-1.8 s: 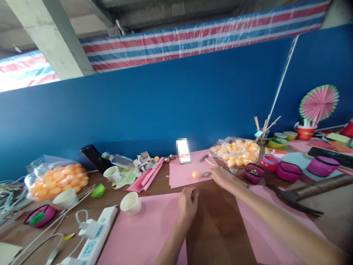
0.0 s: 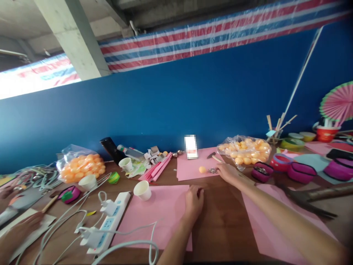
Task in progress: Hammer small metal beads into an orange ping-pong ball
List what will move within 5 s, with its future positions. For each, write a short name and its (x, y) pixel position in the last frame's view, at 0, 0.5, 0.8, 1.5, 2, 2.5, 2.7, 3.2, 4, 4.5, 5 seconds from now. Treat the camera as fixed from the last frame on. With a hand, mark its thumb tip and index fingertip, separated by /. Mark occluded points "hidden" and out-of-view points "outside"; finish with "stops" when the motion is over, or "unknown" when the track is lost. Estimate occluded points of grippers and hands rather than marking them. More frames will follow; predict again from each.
orange ping-pong ball: (202, 170) (202, 170) (202, 170) (202, 170) (200, 172) (199, 183) (199, 184) (196, 184) (197, 185) (224, 194) (194, 167)
left hand: (201, 190)/(204, 189) (201, 190)/(204, 189) (201, 190)/(203, 189) (201, 190)/(203, 189) (197, 187)/(197, 182) (199, 186)/(198, 179) (199, 186)/(198, 181) (196, 186)/(195, 180) (198, 186)/(198, 181) (226, 198)/(224, 185) (190, 165)/(194, 165)
right hand: (218, 169)/(217, 171) (220, 171)/(218, 172) (221, 171)/(219, 172) (210, 169)/(206, 166) (202, 173)/(200, 168) (203, 184)/(200, 181) (204, 185)/(201, 181) (211, 217)/(207, 216) (210, 229)/(205, 228) (223, 171)/(221, 172) (221, 170)/(219, 172)

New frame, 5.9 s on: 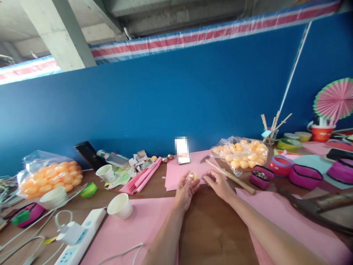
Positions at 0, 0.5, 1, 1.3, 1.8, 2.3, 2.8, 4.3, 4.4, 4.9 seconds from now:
left hand: (191, 177)/(190, 170) (192, 178)/(192, 171) (195, 180)/(194, 173) (196, 181)/(194, 173) stops
right hand: (206, 176)/(205, 178) (205, 177)/(205, 179) (205, 178)/(203, 178) (204, 179)/(203, 180) (202, 180)/(202, 182) (203, 180)/(202, 182) (203, 180)/(201, 181) (203, 180)/(201, 182) stops

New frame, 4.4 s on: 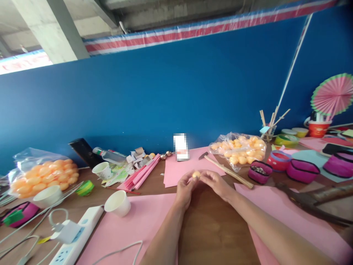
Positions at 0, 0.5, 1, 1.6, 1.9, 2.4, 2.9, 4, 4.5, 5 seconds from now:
orange ping-pong ball: (196, 175) (197, 175) (197, 175) (197, 176) (197, 177) (198, 177) (198, 177) (185, 173) (173, 173) (174, 173)
small hammer with light wooden handle: (224, 169) (224, 169) (224, 169) (224, 169) (224, 169) (224, 169) (224, 169) (221, 167) (209, 157) (198, 173)
left hand: (196, 178)/(195, 171) (196, 178)/(195, 171) (197, 179)/(195, 172) (197, 179)/(196, 172) (197, 179)/(196, 172) (198, 180)/(196, 172) (199, 180)/(197, 172) (187, 174)/(183, 168) (172, 172)/(170, 170) (173, 173)/(171, 171)
right hand: (202, 177)/(200, 179) (202, 177)/(201, 181) (202, 178)/(203, 180) (202, 178)/(202, 179) (203, 178)/(201, 180) (203, 178)/(201, 179) (203, 177)/(202, 178) (228, 169)/(224, 169) (217, 166)/(214, 160) (205, 176)/(203, 175)

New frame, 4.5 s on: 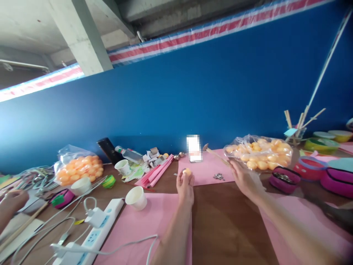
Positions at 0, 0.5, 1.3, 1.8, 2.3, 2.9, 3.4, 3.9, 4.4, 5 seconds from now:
small hammer with light wooden handle: (224, 159) (213, 175) stops
right hand: (233, 169)/(230, 163) (220, 178)/(218, 178) (220, 178)/(218, 176) (220, 178)/(218, 176) (221, 178)/(217, 174) (220, 179)/(218, 177) (221, 178)/(218, 176) (222, 177)/(219, 173) (221, 178)/(218, 175) (220, 179)/(217, 176)

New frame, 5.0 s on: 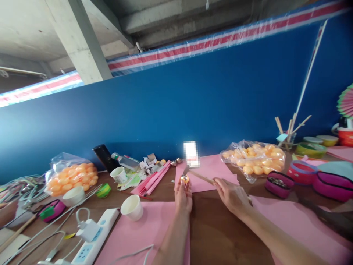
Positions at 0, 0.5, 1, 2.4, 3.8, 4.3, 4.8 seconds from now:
orange ping-pong ball: (185, 180) (185, 179) (188, 179) (195, 181) (205, 184) stops
small hammer with light wooden handle: (210, 181) (229, 169) (233, 174) (237, 177) stops
left hand: (184, 180)/(182, 177) (184, 179)/(184, 178) (186, 179)/(188, 178) (195, 181)/(192, 175) (205, 186)/(204, 179) stops
right hand: (217, 185)/(214, 182) (233, 174)/(231, 169) (241, 176)/(236, 176) (218, 182)/(218, 184) (213, 186)/(211, 187) stops

